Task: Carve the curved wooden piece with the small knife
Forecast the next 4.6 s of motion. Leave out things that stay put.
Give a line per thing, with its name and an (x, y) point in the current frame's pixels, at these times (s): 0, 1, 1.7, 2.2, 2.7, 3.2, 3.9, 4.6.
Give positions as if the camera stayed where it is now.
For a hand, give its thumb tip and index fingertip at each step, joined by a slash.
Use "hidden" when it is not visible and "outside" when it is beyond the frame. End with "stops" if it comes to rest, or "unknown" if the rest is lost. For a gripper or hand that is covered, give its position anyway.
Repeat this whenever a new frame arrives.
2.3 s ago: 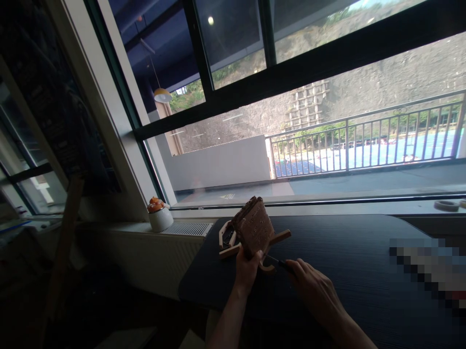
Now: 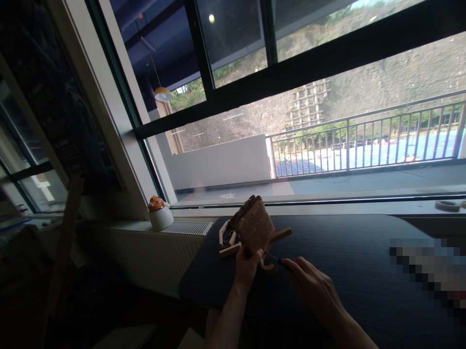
right hand: (292, 270)/(284, 262) (290, 270)/(295, 280) (292, 270)/(289, 268) (294, 272)/(290, 263) (294, 271)/(283, 259) (292, 271)/(289, 269) (297, 269)/(289, 262) (296, 272)/(289, 260)

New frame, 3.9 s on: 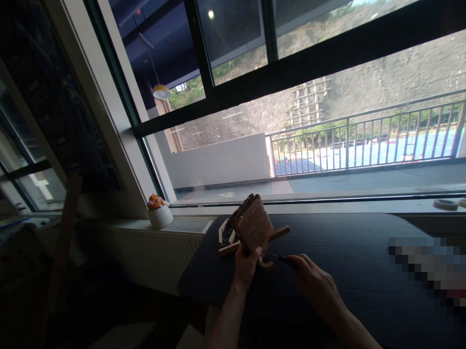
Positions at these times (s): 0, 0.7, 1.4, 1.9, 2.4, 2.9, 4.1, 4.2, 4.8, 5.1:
right hand: (296, 267)/(288, 260) (295, 270)/(288, 258) (289, 268)/(295, 279) (291, 268)/(289, 267) (290, 267)/(292, 271) (292, 268)/(287, 262) (294, 274)/(287, 265) (295, 273)/(288, 265) (292, 272)/(285, 264) (294, 270)/(285, 261)

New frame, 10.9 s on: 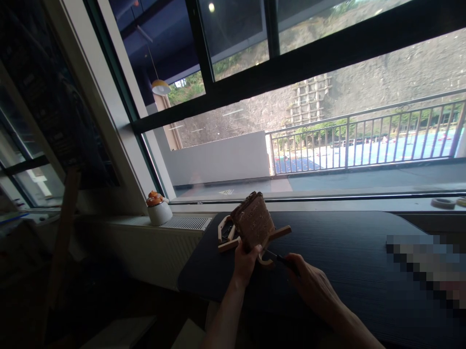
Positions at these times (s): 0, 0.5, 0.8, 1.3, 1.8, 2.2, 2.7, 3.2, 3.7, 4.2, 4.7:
right hand: (292, 270)/(287, 263) (294, 269)/(287, 261) (293, 267)/(287, 262) (290, 266)/(287, 262) (291, 266)/(287, 263) (292, 268)/(284, 257) (293, 267)/(286, 256) (295, 265)/(289, 258) (292, 263)/(288, 258) (294, 266)/(289, 257) (296, 264)/(287, 251)

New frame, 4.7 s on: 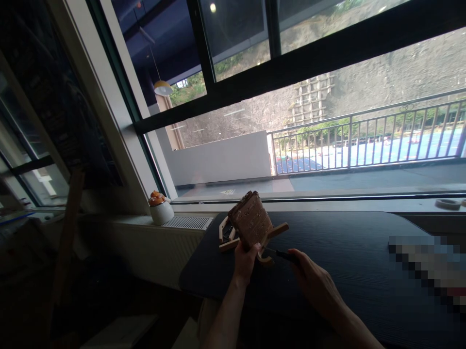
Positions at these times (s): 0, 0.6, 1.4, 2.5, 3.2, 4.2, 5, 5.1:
right hand: (297, 264)/(288, 251) (293, 264)/(291, 264) (293, 264)/(290, 260) (293, 263)/(293, 262) (296, 263)/(291, 256) stops

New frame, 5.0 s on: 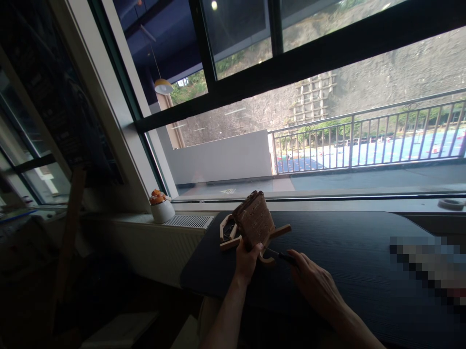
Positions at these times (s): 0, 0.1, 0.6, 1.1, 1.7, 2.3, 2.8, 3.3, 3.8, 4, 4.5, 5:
right hand: (295, 264)/(287, 254) (296, 265)/(288, 255) (291, 263)/(293, 268) (294, 265)/(291, 260) (292, 266)/(290, 265) (292, 265)/(290, 264) (291, 264)/(290, 264) (295, 267)/(287, 259) (296, 268)/(289, 259) (294, 265)/(289, 257) (294, 268)/(290, 264) (293, 262)/(291, 259)

